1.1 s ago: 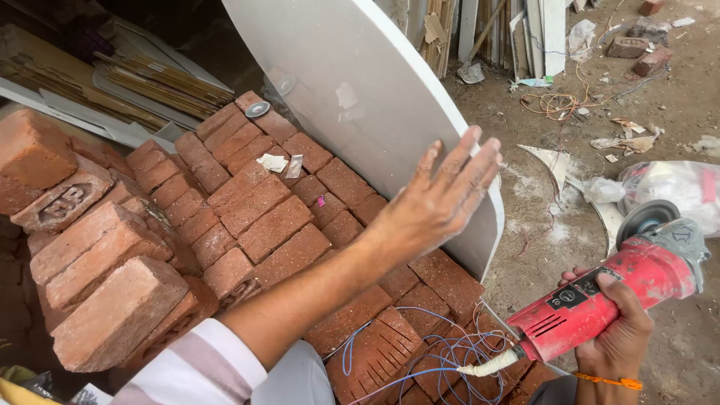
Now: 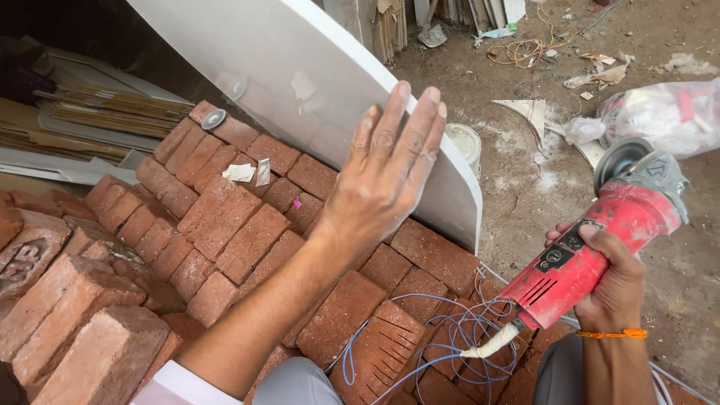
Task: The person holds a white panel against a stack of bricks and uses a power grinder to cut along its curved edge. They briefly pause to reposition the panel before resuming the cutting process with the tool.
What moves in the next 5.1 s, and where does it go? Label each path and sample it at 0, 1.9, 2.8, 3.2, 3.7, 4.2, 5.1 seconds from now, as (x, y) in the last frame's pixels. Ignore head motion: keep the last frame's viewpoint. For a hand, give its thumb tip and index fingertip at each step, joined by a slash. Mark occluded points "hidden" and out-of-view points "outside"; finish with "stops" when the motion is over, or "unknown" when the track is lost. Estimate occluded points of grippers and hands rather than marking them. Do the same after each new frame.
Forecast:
red angle grinder: (605, 234) (438, 262) (426, 272) (418, 271) (431, 276) (441, 274) (459, 277)
right hand: (589, 233)/(578, 225) (407, 313)/(406, 255) (407, 305)/(407, 253) (404, 306)/(405, 247) (412, 304)/(410, 254) (418, 304)/(410, 273) (432, 307)/(423, 282)

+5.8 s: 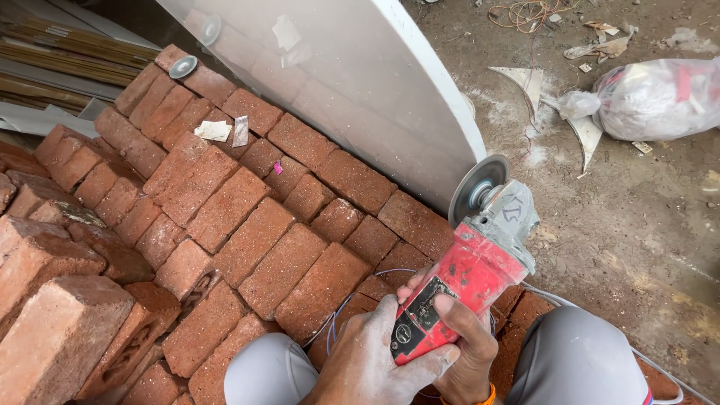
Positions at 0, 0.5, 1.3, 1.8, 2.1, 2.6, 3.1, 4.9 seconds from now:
red angle grinder: (467, 268) (464, 267) (467, 270) (542, 283) (628, 298) (630, 306) (613, 302) (490, 281)
left hand: (450, 356)/(406, 309) (453, 359)/(407, 315) (452, 362)/(408, 318) (431, 355)/(432, 337) (379, 206)/(358, 138) (399, 178)/(469, 156) (390, 110)/(411, 46) (455, 398)/(446, 339)
right hand: (446, 301)/(430, 273) (447, 303)/(430, 272) (449, 307)/(433, 275) (537, 317)/(522, 275) (651, 323)/(623, 286) (653, 321)/(635, 286) (619, 316)/(595, 287) (482, 298)/(479, 269)

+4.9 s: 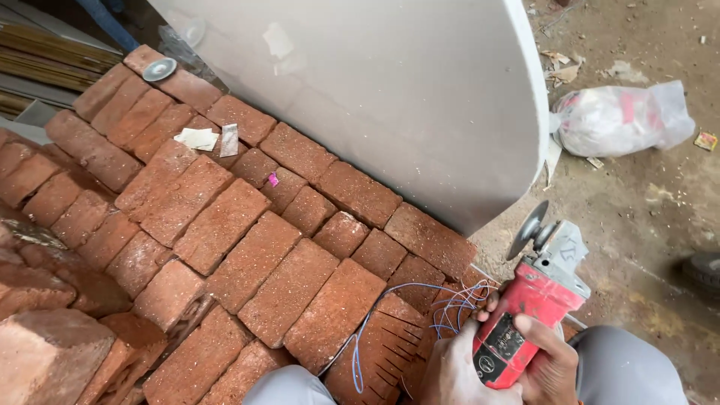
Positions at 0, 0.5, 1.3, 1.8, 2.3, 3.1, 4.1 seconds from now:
left hand: outside/(490, 361) (509, 372)/(485, 322) (509, 371)/(483, 312) (510, 372)/(484, 313) (511, 375)/(487, 317) (512, 378)/(486, 322) (514, 378)/(489, 329)
right hand: (523, 319)/(509, 288) (519, 319)/(495, 286) (518, 315)/(497, 278) (520, 316)/(498, 279) stops

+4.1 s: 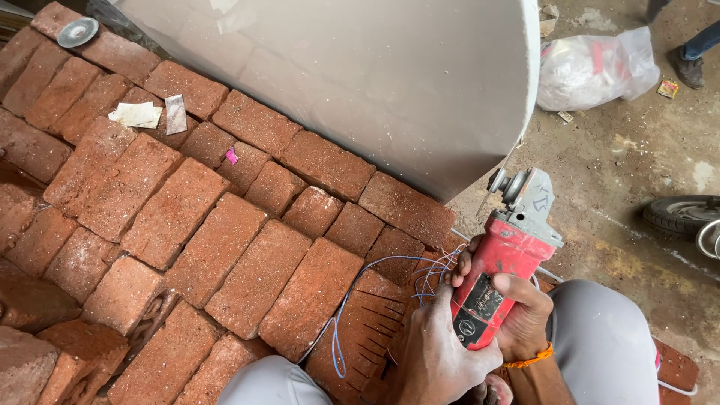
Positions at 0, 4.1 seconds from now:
left hand: (491, 341)/(465, 294) (462, 313)/(463, 304)
right hand: (500, 280)/(477, 240) (515, 279)/(491, 254)

